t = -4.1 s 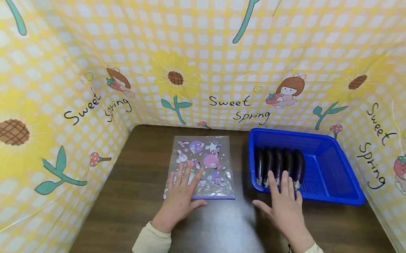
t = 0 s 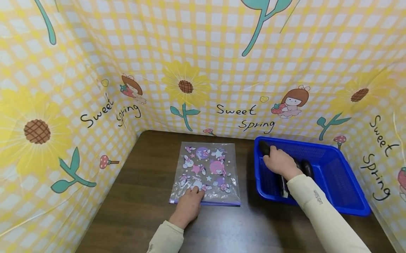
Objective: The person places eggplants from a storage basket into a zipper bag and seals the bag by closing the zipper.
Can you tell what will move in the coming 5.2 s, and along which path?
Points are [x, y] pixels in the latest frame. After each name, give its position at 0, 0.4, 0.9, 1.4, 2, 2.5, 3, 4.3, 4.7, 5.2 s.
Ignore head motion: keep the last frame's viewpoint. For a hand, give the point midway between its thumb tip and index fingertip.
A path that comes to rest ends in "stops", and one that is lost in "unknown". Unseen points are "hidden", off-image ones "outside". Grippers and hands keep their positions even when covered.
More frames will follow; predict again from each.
dark purple eggplant: [270, 155] [267, 161] [255, 174] [243, 188] [223, 218] [222, 212] [226, 202] [226, 200] [226, 194] [226, 187]
right hand: [260, 153] [257, 157] [246, 169] [232, 185] [213, 214] [215, 207] [220, 204] [223, 215] [221, 207] [218, 198]

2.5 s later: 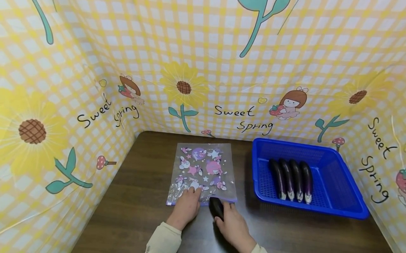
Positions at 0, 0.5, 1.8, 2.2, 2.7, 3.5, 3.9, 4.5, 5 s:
dark purple eggplant: [219, 214] [223, 204] [223, 202] [224, 195] [223, 188] [225, 188] [224, 187] [224, 179] [223, 176]
right hand: [212, 209] [217, 206] [220, 216] [218, 208] [215, 200] [213, 218] [208, 219] [209, 211] [209, 210]

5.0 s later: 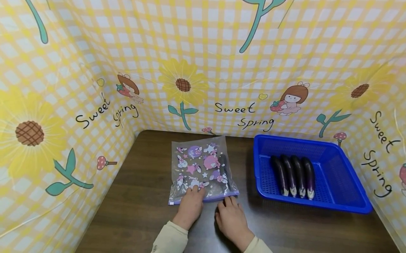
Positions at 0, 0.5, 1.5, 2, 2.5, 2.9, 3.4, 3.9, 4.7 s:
dark purple eggplant: [280, 174] [280, 174] [281, 177] [277, 174] [274, 171] [272, 169] [273, 167] [272, 167] [271, 174]
right hand: [212, 208] [215, 207] [264, 172] unknown

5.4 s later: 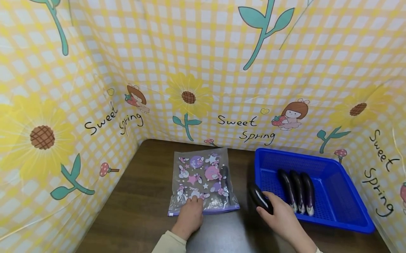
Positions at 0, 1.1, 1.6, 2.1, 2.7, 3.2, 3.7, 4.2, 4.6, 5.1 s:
dark purple eggplant: [263, 202] [224, 233] [222, 224] [222, 210] [223, 210] [222, 210] [222, 207] [220, 201] [219, 197] [219, 196]
right hand: [252, 198] [216, 230] [215, 218] [216, 214] [220, 218] [223, 227] [222, 227] [217, 220] stops

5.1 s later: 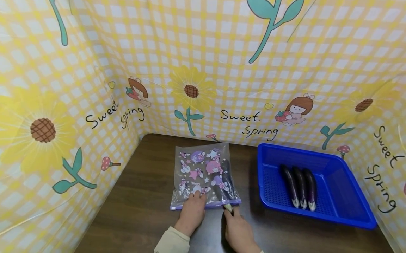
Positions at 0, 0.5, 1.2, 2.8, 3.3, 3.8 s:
right hand: [220, 215] [220, 214] [221, 212] [276, 184] unknown

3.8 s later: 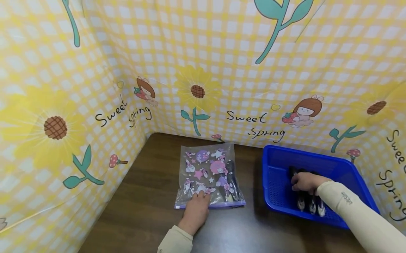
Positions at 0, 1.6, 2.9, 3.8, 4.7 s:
dark purple eggplant: [298, 186] [298, 177] [274, 190] [231, 226] [226, 212]
right hand: [284, 186] [290, 177] [262, 188] [225, 224] [220, 213]

